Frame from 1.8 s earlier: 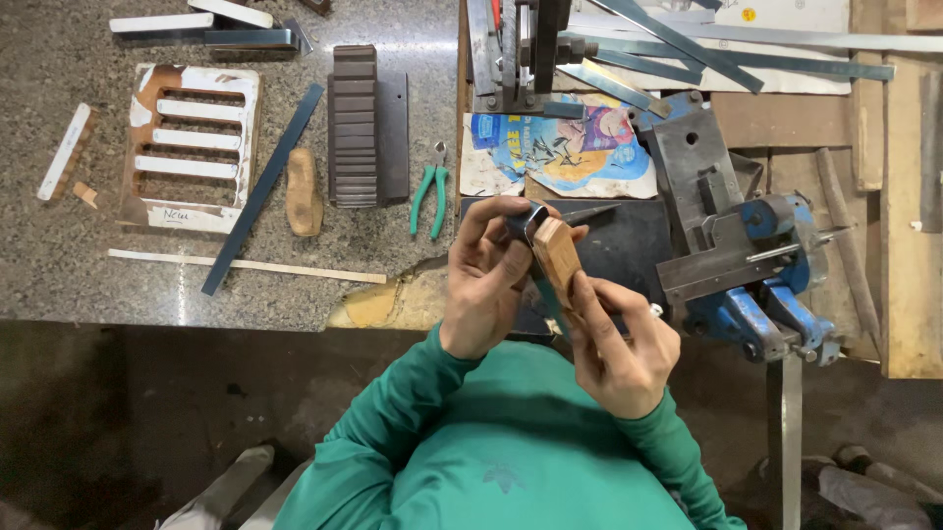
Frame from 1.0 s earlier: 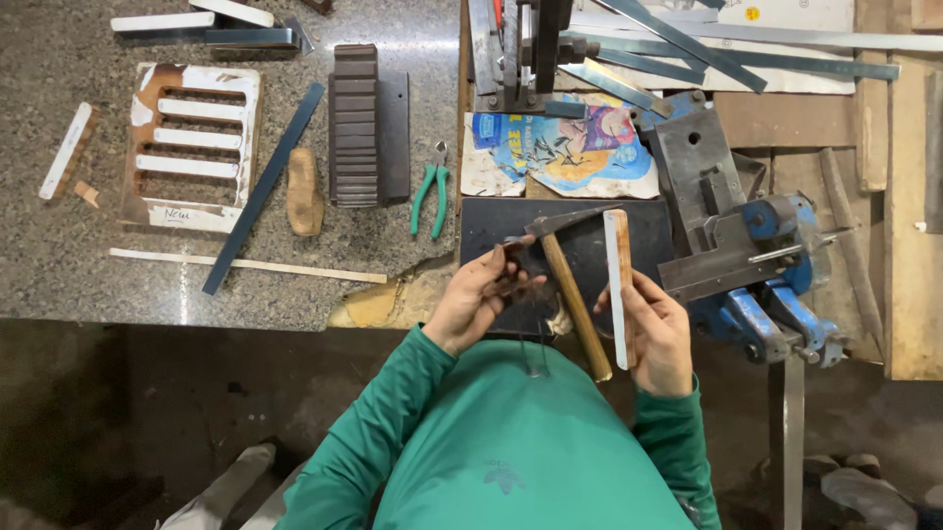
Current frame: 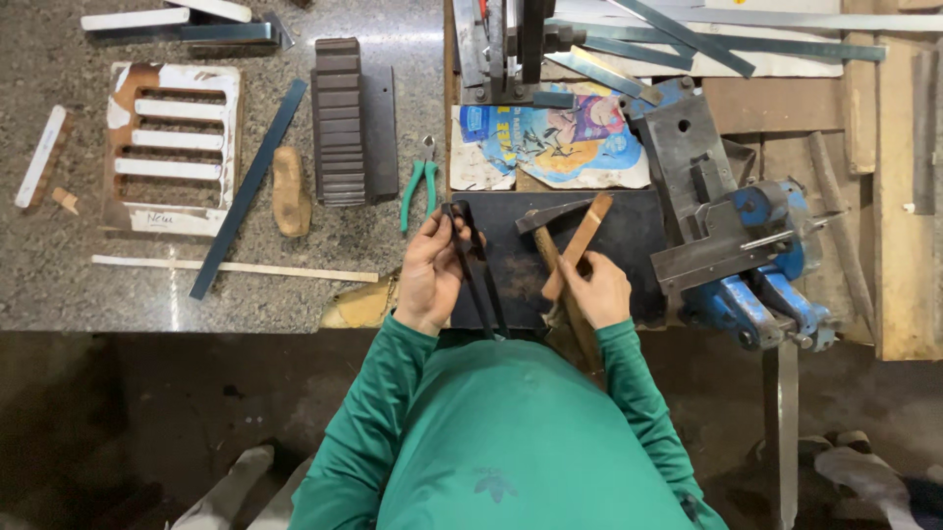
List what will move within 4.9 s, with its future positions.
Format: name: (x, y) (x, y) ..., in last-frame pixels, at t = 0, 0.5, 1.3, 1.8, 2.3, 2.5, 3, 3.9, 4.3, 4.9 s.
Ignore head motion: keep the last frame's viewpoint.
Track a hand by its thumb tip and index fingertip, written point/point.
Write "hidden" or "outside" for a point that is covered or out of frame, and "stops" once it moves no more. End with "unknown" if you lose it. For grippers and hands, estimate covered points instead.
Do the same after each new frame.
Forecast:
bent steel strip loop: (477, 271) (505, 251) (504, 251) (505, 260) (490, 260) (491, 258) (502, 253) (498, 250) (499, 252) (512, 264)
white-faced wooden template block: (578, 246) (602, 233) (519, 248) (594, 268) (589, 257) (587, 252) (598, 230) (517, 252) (516, 259) (530, 274)
left hand: (444, 217)/(455, 211) (467, 195)/(477, 181) (481, 203)/(493, 188) (471, 208)/(480, 196) (452, 212)/(461, 200) (452, 211)/(460, 197) (461, 202)/(468, 186) (478, 210)/(487, 193) (478, 216)/(491, 204) (500, 238)/(506, 219)
right hand: (562, 260)/(578, 257) (586, 277)/(602, 222) (522, 299)/(537, 243) (579, 283)/(585, 264) (600, 269)/(608, 279) (600, 275)/(609, 243) (575, 279)/(587, 255) (512, 302)/(533, 259) (514, 301)/(533, 254) (520, 307)/(549, 263)

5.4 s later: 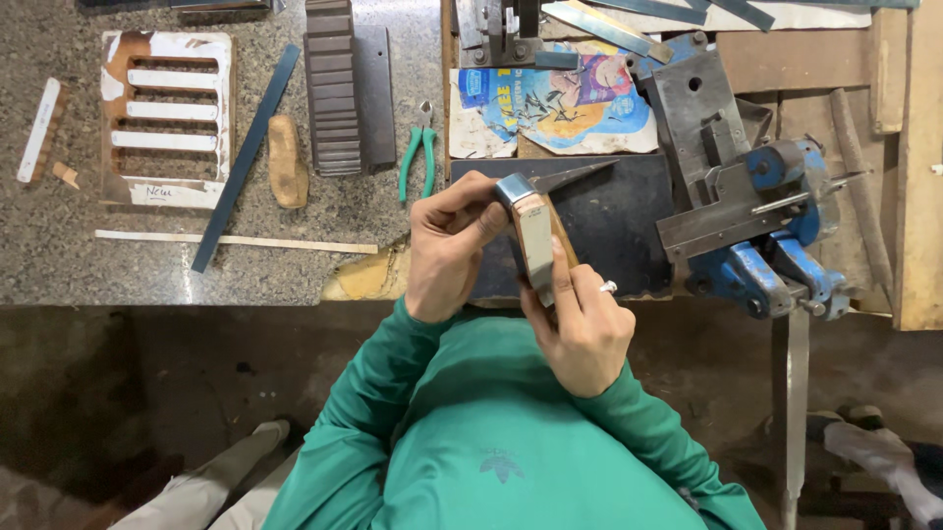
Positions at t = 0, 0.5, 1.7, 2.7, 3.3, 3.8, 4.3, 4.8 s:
bent steel strip loop: (517, 236) (522, 235) (523, 235) (537, 238) (533, 233) (540, 250) (540, 245) (497, 214)
white-faced wooden template block: (536, 247) (541, 245) (545, 241) (558, 242) (552, 231) (561, 253) (561, 247) (589, 232)
left hand: (503, 212)/(511, 187) (509, 213)/(523, 190) (517, 215)/(517, 179) (528, 212)/(533, 181) (524, 204)/(533, 175) (528, 222)/(546, 201) (527, 219)/(547, 195) (488, 199)/(487, 179)
right hand: (528, 281)/(558, 233) (533, 282)/(565, 230) (535, 284)/(563, 221) (548, 282)/(576, 223) (540, 281)/(567, 219) (546, 305)/(585, 249) (547, 301)/(582, 241) (575, 260)/(596, 231)

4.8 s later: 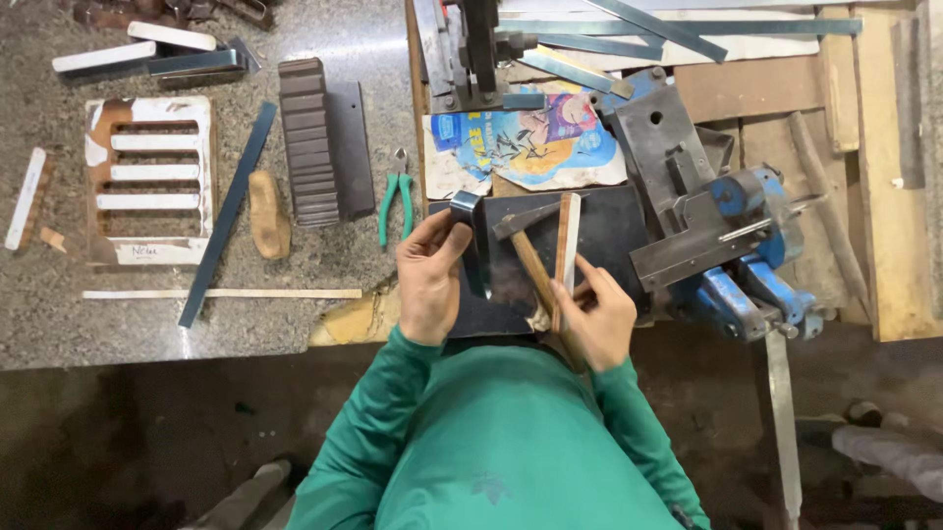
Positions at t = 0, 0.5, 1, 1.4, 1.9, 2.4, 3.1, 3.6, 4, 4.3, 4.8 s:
bent steel strip loop: (473, 244) (527, 131) outside outside outside outside outside outside outside (529, 5) (480, 214)
white-faced wooden template block: (566, 258) (577, 210) (577, 210) (577, 210) (577, 210) (577, 210) (577, 210) (577, 210) (577, 210) (577, 210) (595, 211)
wooden-handled hammer: (539, 283) (564, 297) (533, 207) (529, 146) (583, 54) outside outside (465, 3) (511, 185) (522, 243) (522, 259)
left hand: (463, 231)/(462, 210) (541, 247)/(547, 223) (534, 62)/(542, 70) outside outside outside outside outside outside (531, 108)/(507, 99) (440, 210)/(434, 185)
right hand: (554, 284)/(574, 255) (533, 258)/(549, 240) (568, 229)/(578, 205) (577, 205)/(585, 175) (625, 127)/(600, 111) (528, 25)/outside (533, 28)/outside (509, 34)/outside (530, 208)/(546, 182) (512, 235)/(531, 218) (575, 247)/(613, 224)

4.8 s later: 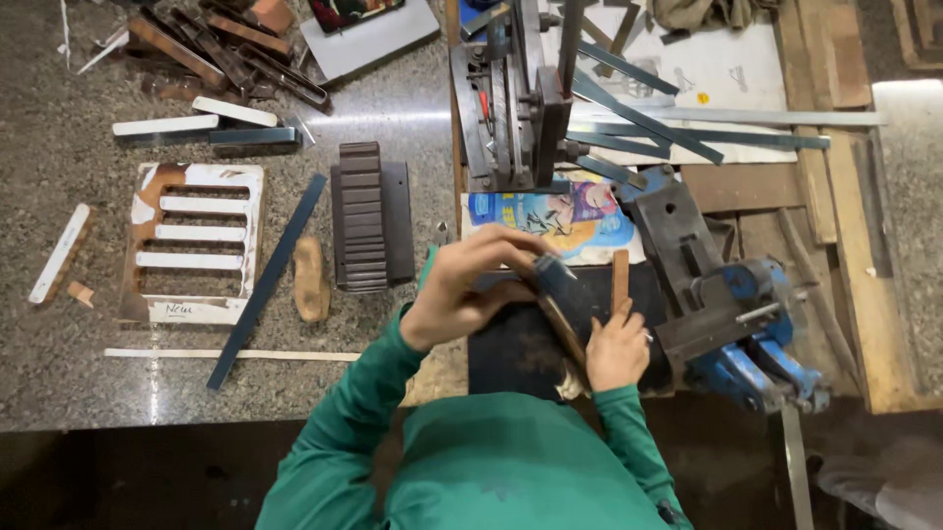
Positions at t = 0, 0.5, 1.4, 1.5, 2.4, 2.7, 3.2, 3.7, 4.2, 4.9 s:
bent steel strip loop: (560, 302) (512, 303) (553, 326) (555, 335) (554, 319) (567, 326) (577, 332) (543, 285) (614, 244) (625, 206)
white-faced wooden template block: (620, 291) (622, 309) (605, 354) (601, 352) (582, 345) (594, 334) (587, 336) (622, 291) (581, 310) (581, 310)
long metal bender lever: (797, 483) (797, 483) (797, 483) (797, 483) (797, 483) (797, 483) (797, 483) (797, 483) (797, 483) outside
left hand: (521, 297)/(520, 277) (480, 263)/(495, 250) (524, 293)/(535, 283) (534, 298)/(537, 288) (528, 298)/(538, 289) (546, 307)/(561, 296) (568, 310)/(569, 300) (530, 244)/(535, 231) (623, 257)/(631, 226) (641, 223)/(670, 205)
right hand: (595, 321)/(630, 302) (605, 348)/(619, 304) (590, 393)/(594, 339) (600, 377)/(592, 332) (566, 386)/(594, 345) (577, 379)/(605, 340) (572, 378)/(604, 338) (595, 336)/(622, 313) (671, 379)/(691, 360) outside

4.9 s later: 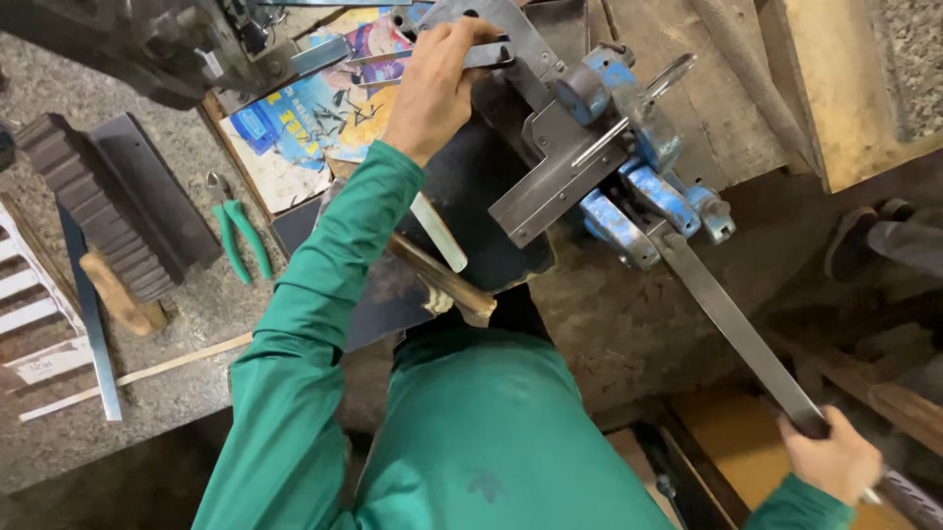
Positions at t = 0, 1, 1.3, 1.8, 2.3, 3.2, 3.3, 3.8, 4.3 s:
bent steel strip loop: (435, 62) (408, 60) (405, 55) (402, 55) (331, 211) (265, 324) (258, 325) (186, 350) (168, 380)
white-faced wooden template block: (435, 228) (435, 228) (435, 228) (435, 228) (435, 228) (274, 325) (237, 344) (216, 345) (226, 341)
long metal bender lever: (754, 353) (737, 358) (732, 355) (745, 350) (722, 378) stops
left hand: (473, 75)/(491, 34) (466, 78)/(487, 44) (455, 69)/(486, 42) (448, 73)/(479, 31) (283, 206)/(296, 118) (180, 291)/(192, 248) (184, 296)/(195, 257) (134, 342)/(150, 300) (108, 361)/(110, 330)
right hand: (781, 412)/(809, 416) (751, 409)/(779, 400) (749, 416)/(776, 409) (767, 416)/(780, 409) (713, 327)/(739, 312) (335, 355)/(324, 317) (305, 371)/(291, 336) (297, 373)/(267, 343) (324, 363)/(267, 346)

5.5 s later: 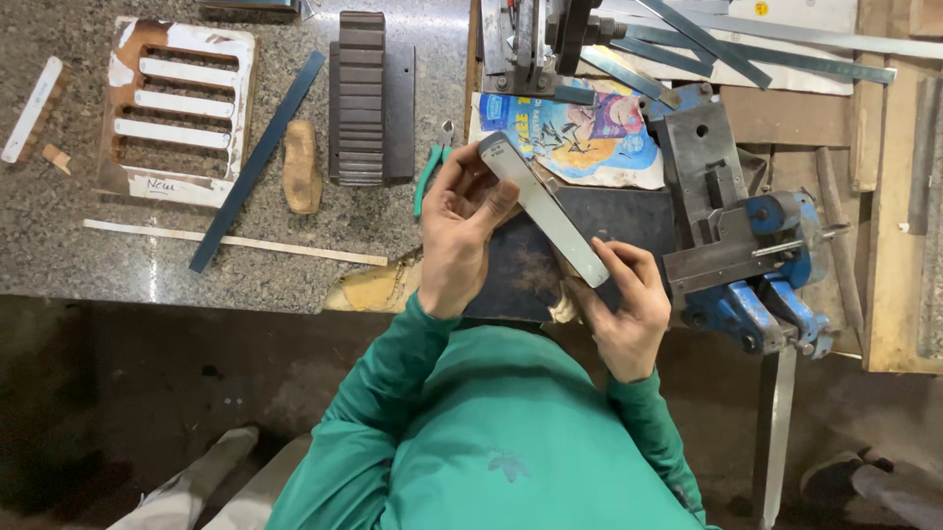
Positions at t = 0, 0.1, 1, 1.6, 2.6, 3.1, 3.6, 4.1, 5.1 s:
bent steel strip loop: (547, 206) (548, 208) (544, 216) (553, 222) (542, 212) (590, 215) (697, 78) (702, 120) (681, 136)
white-faced wooden template block: (544, 211) (545, 213) (548, 223) (550, 227) (601, 241) (610, 249) stops
long metal bender lever: (778, 445) (778, 445) (778, 445) (778, 445) (778, 445) (778, 445) (759, 433) (738, 478) (729, 474)
left hand: (511, 186)/(501, 147) (512, 191)/(499, 150) (524, 205)/(489, 155) (539, 223)/(504, 168) (550, 225)/(555, 208) (598, 227)/(592, 212) (618, 159)/(658, 154) (656, 156)/(676, 151) (649, 166)/(658, 158)
right hand: (571, 285)/(596, 239) (570, 285)/(602, 239) (598, 290)/(612, 244) (550, 270)/(584, 233) (601, 255)/(618, 239) (643, 284)/(657, 272) (734, 446)/(766, 451) (730, 521)/outside (730, 521)/outside

